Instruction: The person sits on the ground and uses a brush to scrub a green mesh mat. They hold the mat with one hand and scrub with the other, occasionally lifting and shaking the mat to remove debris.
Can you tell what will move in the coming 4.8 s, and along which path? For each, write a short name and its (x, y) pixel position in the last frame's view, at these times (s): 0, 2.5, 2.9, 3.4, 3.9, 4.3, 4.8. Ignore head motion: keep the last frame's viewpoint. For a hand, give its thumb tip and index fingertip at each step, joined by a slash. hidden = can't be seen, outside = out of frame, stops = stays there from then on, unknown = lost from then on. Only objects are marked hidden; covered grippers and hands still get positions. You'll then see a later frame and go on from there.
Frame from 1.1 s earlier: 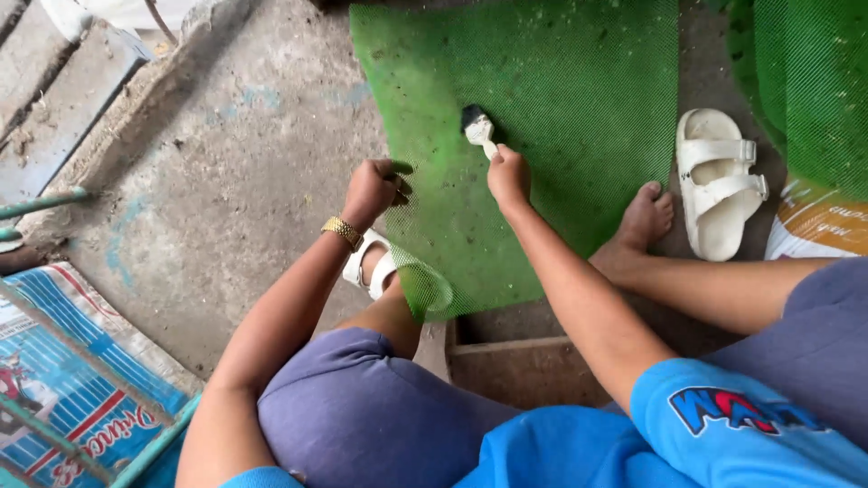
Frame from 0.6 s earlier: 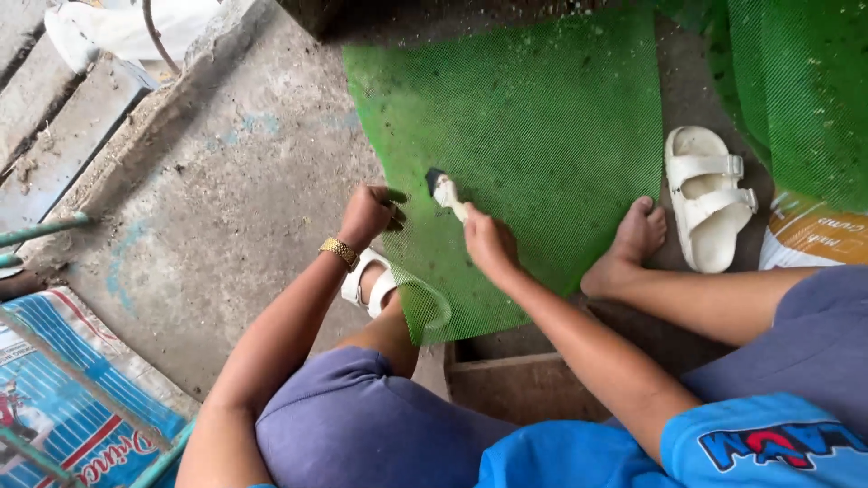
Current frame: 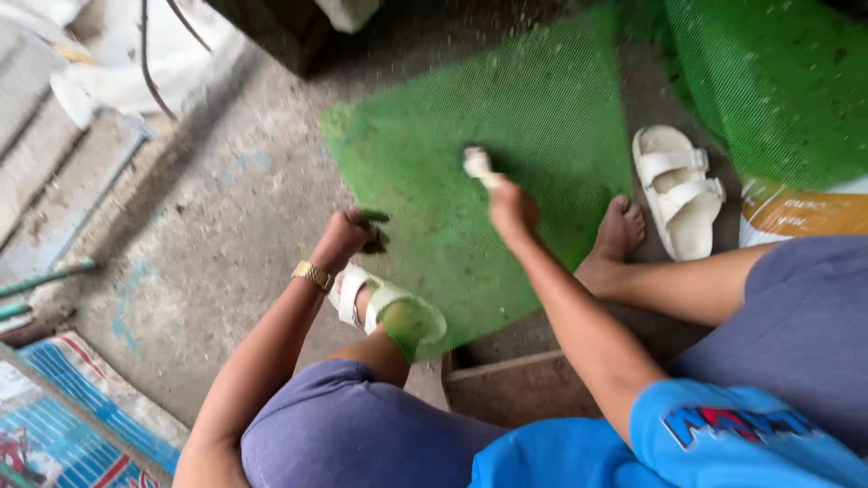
green mesh mat: (488, 183) outside (378, 52) (431, 135) (363, 244) (353, 267) (412, 287)
white-handled paintbrush: (480, 167) outside (591, 58) outside (563, 148) (428, 243) (467, 193)
left hand: (375, 226)/(387, 214) outside outside outside (248, 109)/(181, 100) (194, 193)/(184, 136) (338, 211)/(292, 156)
right hand: (487, 185)/(484, 174) (604, 34)/(612, 14) (579, 121)/(563, 127) (792, 99)/(782, 110) (580, 223)/(591, 234) (470, 287)/(482, 288) (486, 241)/(498, 251)

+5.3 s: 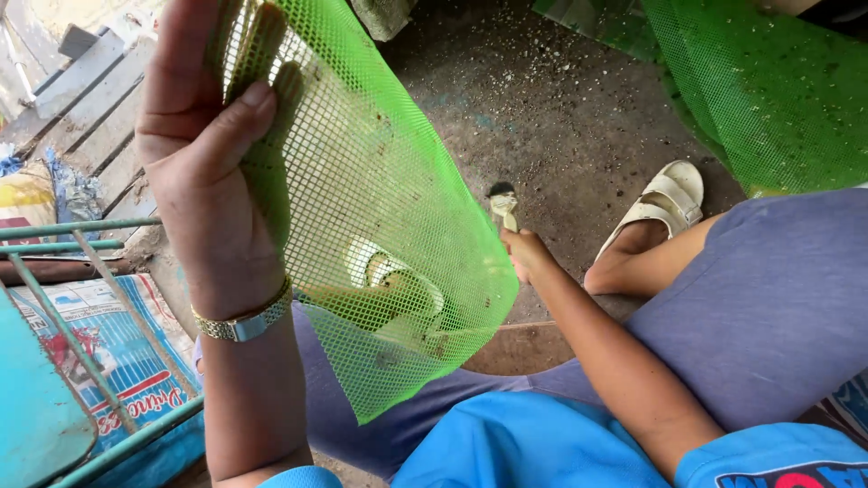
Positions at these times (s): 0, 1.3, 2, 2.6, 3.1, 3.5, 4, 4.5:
green mesh mat: (380, 210) (421, 187) (436, 183) (460, 178) (466, 168) (437, 163) (437, 167) (459, 159)
white-handled paintbrush: (505, 207) (560, 157) (549, 135) (490, 141) (485, 147) (480, 153) (472, 162) (447, 174)
left hand: (271, 98)/outside (352, 195)/(322, 168) (370, 187)/(342, 154) (432, 194)/(418, 172) (449, 173)/(437, 165) (480, 189)/(425, 168) (461, 201)/(419, 157) (462, 196)/(425, 155)
right hand: (500, 231)/(504, 237) (568, 194)/(578, 197) (552, 174)/(552, 180) (519, 188)/(535, 185) (518, 193)/(528, 191) (512, 197)/(516, 198) (522, 194)/(507, 157) (512, 177)/(475, 165)

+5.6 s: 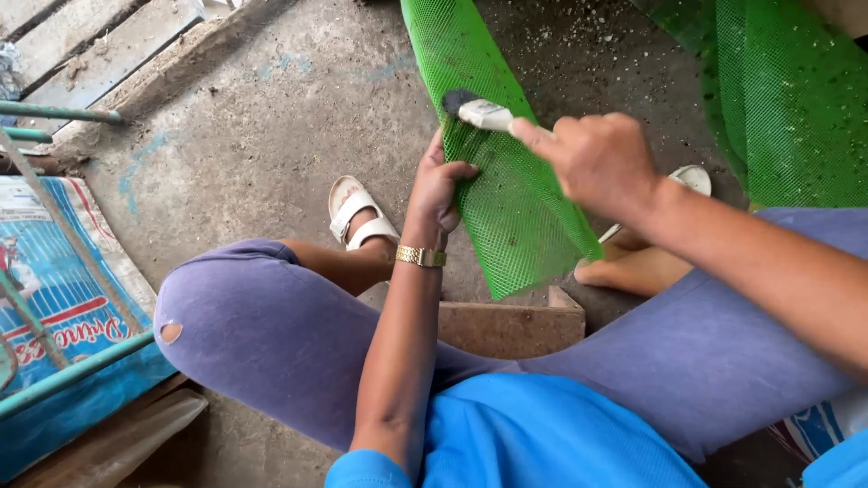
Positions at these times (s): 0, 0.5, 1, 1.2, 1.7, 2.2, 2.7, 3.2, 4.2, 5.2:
green mesh mat: (502, 156) (512, 147) (520, 162) (522, 159) (528, 160) (529, 166) (529, 163) (520, 159) (521, 156) (513, 152)
white-handled paintbrush: (488, 117) (480, 139) (481, 126) (505, 84) (480, 132) (502, 100) (506, 103) (484, 128) (536, 65) (506, 131)
left hand: (473, 176)/(455, 125) (473, 177)/(452, 125) (488, 180)/(473, 130) (489, 177)/(476, 117) (484, 177)/(472, 125) (486, 178)/(473, 122) (483, 179)/(469, 123) (481, 176)/(471, 127) (484, 175)/(472, 113) (475, 177)/(464, 123)
right hand: (549, 157)/(506, 139) (540, 164)/(516, 135) (538, 156)/(513, 125) (563, 125)/(542, 89) (538, 144)/(525, 117) (558, 139)/(538, 109) (549, 150)/(528, 121) (542, 156)/(521, 128) (593, 105)/(583, 70) (555, 168)/(527, 146)

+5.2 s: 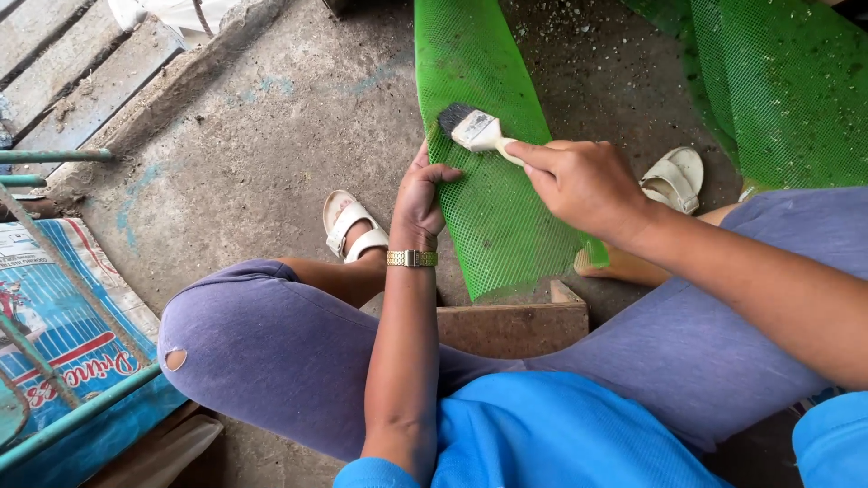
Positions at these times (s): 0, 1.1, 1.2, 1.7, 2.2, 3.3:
green mesh mat: (495, 152) (492, 154) (495, 152) (499, 158) (499, 163) (481, 113)
white-handled paintbrush: (483, 134) (479, 139) (487, 131) (536, 81) (529, 121) outside
left hand: (460, 180)/(444, 127) (468, 190)/(456, 134) (466, 191)/(457, 135) (464, 194)/(461, 125) (468, 180)/(456, 119) (456, 164)/(487, 95)
right hand: (535, 166)/(506, 147) (529, 172)/(502, 151) (541, 158)/(515, 141) (569, 107)/(551, 91) (588, 140)/(571, 114) (614, 38)/(614, 34)

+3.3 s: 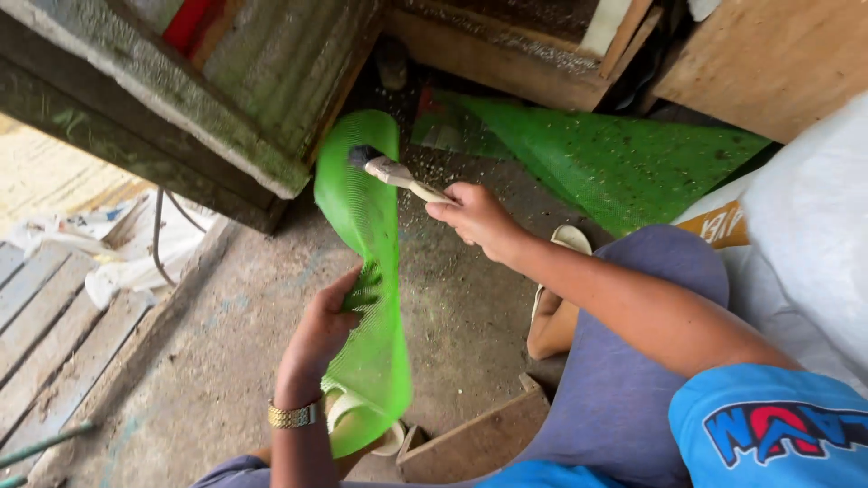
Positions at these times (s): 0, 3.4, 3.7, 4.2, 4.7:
green mesh mat: (369, 278) (203, 344) (308, 376) (405, 300) (384, 264)
white-handled paintbrush: (395, 175) (478, 166) (477, 190) (451, 168) (448, 165)
left hand: (364, 320)/(369, 264) (55, 300)/(11, 406) (284, 365)/(282, 380) (386, 407)/(380, 417) (425, 363)/(419, 373)
right hand: (429, 204)/(435, 197) (492, 172)/(490, 199) (493, 203)/(502, 218) (483, 217)/(486, 209) (474, 205)/(469, 192)

